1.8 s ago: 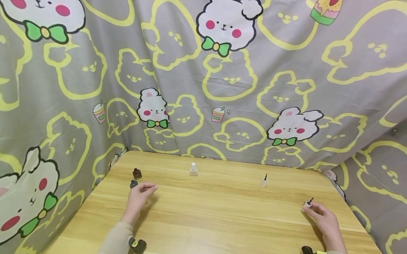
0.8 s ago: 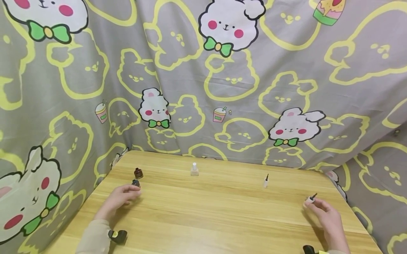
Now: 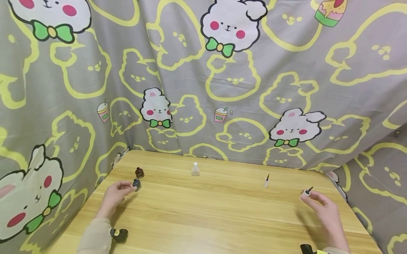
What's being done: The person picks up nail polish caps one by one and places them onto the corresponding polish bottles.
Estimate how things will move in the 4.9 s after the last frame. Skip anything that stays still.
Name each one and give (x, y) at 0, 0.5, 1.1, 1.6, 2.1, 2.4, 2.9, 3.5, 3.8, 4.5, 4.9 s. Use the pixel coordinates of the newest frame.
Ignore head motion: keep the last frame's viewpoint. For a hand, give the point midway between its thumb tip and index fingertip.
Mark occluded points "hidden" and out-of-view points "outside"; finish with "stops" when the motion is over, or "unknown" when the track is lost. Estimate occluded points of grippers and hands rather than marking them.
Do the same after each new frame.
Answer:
dark blue nail polish bottle: (137, 184) (136, 184) (138, 184) (144, 184) (157, 183) (165, 185) (179, 187) (194, 188) (201, 188) (215, 191) (218, 193)
white nail polish cap with brush: (305, 194) (298, 192) (281, 191) (272, 191) (264, 191) (259, 192) (254, 194) (250, 194) (250, 193) (248, 194) (246, 193)
left hand: (132, 187) (135, 185) (136, 185) (143, 184) (157, 185) (165, 188) (181, 190) (196, 190) (203, 190) (218, 193) (220, 195)
right hand: (304, 195) (296, 194) (280, 193) (271, 192) (263, 194) (257, 195) (253, 197) (250, 196) (249, 196) (247, 195) (245, 195)

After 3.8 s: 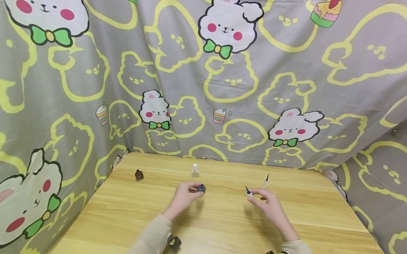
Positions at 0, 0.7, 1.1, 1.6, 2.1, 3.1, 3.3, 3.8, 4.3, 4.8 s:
dark blue nail polish bottle: (201, 189) (215, 192) (217, 193) (220, 197) (221, 198) (222, 201) (222, 201) (224, 204) (225, 206) (226, 208)
white nail polish cap with brush: (249, 193) (248, 194) (246, 193) (245, 195) (244, 196) (242, 198) (242, 198) (239, 200) (237, 203) (237, 206)
left hand: (203, 191) (217, 194) (220, 196) (222, 201) (224, 201) (226, 203) (226, 204) (228, 207) (229, 209) (230, 212)
right hand: (249, 196) (247, 195) (245, 195) (245, 197) (243, 199) (242, 201) (242, 202) (238, 204) (235, 206) (234, 210)

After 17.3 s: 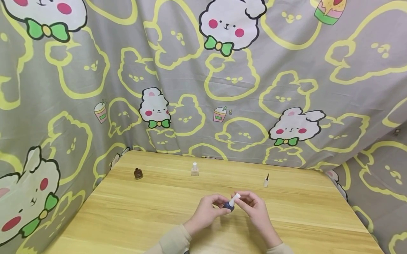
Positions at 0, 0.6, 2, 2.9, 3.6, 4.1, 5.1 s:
dark blue nail polish bottle: (228, 206) (229, 207) (224, 200) (209, 185) (198, 179) (188, 175) (180, 169)
white nail polish cap with brush: (235, 199) (236, 200) (229, 192) (213, 177) (200, 171) (190, 168) (181, 162)
left hand: (231, 209) (232, 210) (226, 202) (211, 187) (198, 180) (188, 177) (179, 170)
right hand: (236, 199) (237, 200) (244, 194) (260, 189) (274, 188) (282, 188) (277, 184)

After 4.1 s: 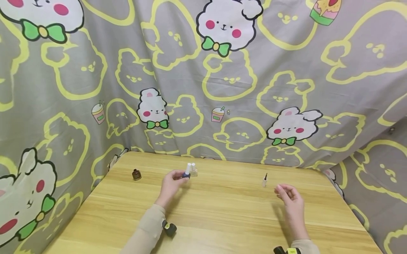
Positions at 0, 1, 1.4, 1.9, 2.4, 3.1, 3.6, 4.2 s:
dark blue nail polish bottle: (186, 176) (178, 169) stops
white nail polish cap with brush: (188, 169) (179, 162) stops
left hand: (186, 177) (178, 171) (178, 172) (179, 171) (179, 171) (179, 171) (179, 170) (168, 168)
right hand: (280, 187) (275, 184) (276, 179) (273, 179) (269, 179) (266, 181) stops

